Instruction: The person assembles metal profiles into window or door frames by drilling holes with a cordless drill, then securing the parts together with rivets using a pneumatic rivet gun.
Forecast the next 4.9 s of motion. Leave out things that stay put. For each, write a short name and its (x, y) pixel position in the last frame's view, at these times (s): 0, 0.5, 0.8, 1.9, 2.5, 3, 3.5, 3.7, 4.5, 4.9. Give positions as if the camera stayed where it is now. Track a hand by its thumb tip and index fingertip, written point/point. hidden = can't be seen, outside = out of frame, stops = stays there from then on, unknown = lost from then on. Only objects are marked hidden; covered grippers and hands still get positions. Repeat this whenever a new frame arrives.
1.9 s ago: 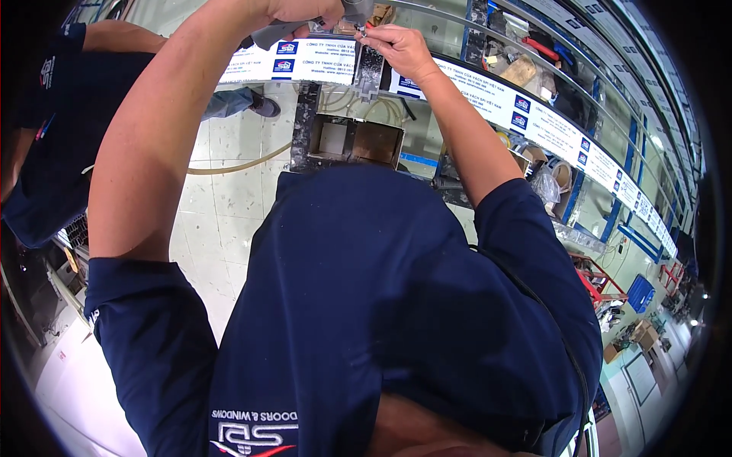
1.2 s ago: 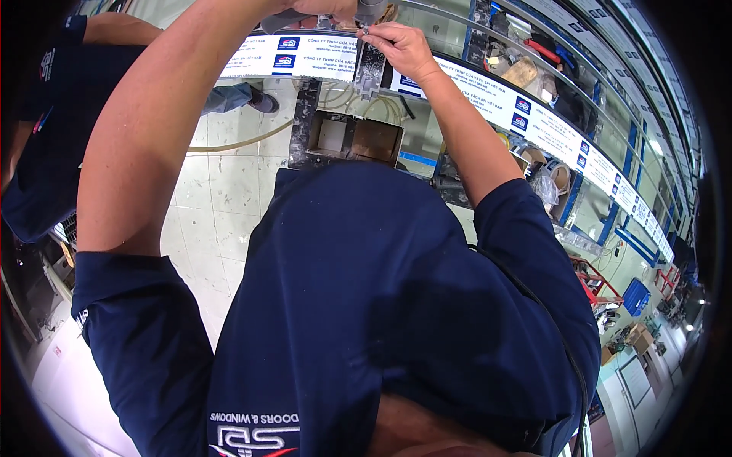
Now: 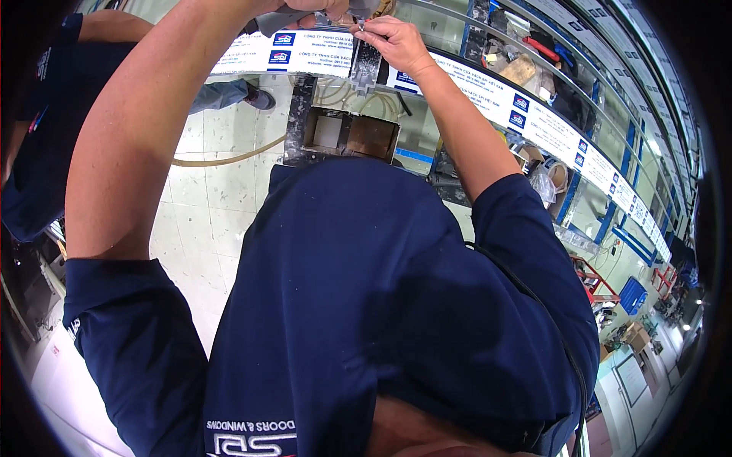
gray pneumatic gun tool: (315, 13) (317, 18) (319, 19) (323, 19) (322, 19) (322, 19) (326, 20) (327, 21) (326, 20) (260, 12)
left hand: (329, 12)/(312, 18) (329, 20)/(313, 23) (335, 17)/(315, 24) (341, 18)/(322, 25) (341, 19)/(329, 25) (351, 19)/(344, 21) (361, 19)/(354, 21) (360, 20)/(350, 21) (366, 21)/(350, 23) (277, 49)/(272, 38)
right hand: (359, 37)/(356, 27) (359, 35)/(357, 28) (362, 36)/(364, 29) (363, 45)/(368, 27) (374, 11)/outside outside (361, 2)/outside (362, 2)/outside (359, 2)/outside (372, 48)/(401, 35)

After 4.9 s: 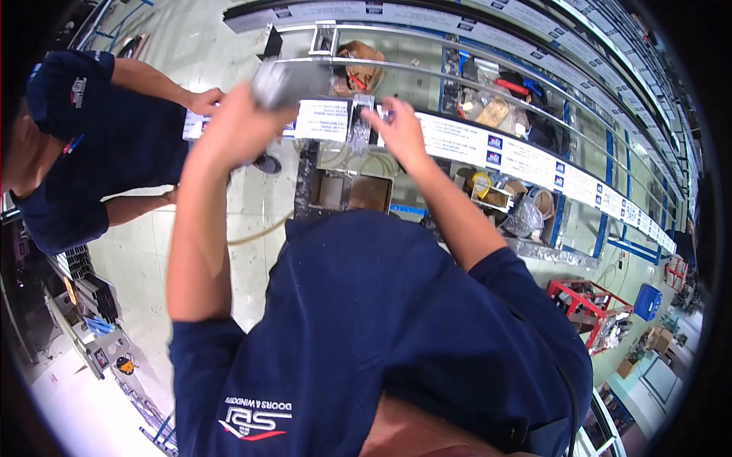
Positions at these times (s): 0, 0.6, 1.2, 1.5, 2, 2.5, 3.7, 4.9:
gray pneumatic gun tool: (280, 87) (265, 298) (291, 290) (295, 294) (276, 306) (334, 318) hidden (373, 279)
left hand: (294, 118)/(288, 109) (274, 304)/(263, 298) (294, 300)/(288, 285) (300, 300)/(294, 284) (287, 316)/(274, 300) (349, 326)/(324, 309) (396, 300)/(381, 287) (382, 292)/(368, 279)
right hand: (365, 114)/(388, 100) (372, 149)/(387, 131) (415, 265)/(416, 259) (425, 275)/(424, 270) (478, 254)/(484, 246) (455, 167)/(467, 130) (450, 163)/(457, 115) (450, 163)/(457, 113)

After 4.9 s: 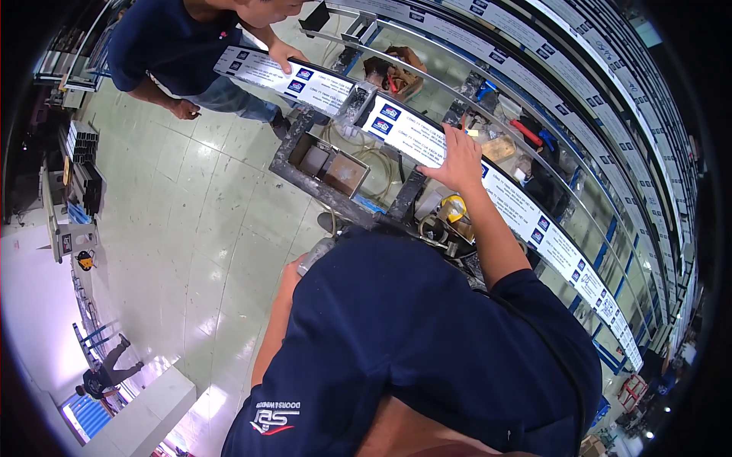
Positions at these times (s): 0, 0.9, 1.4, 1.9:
gray pneumatic gun tool: (316, 255) (294, 276) (301, 282) (266, 313)
short dark metal profile piece: hidden (467, 229) (451, 206) hidden
left hand: (318, 268)/(312, 254) (302, 287)/(295, 276) (304, 292)/(298, 277) (279, 311)/(268, 309)
right hand: (425, 170)/(448, 125) (464, 239)/(475, 219) (455, 228)/(460, 196) (452, 204)/(453, 191)

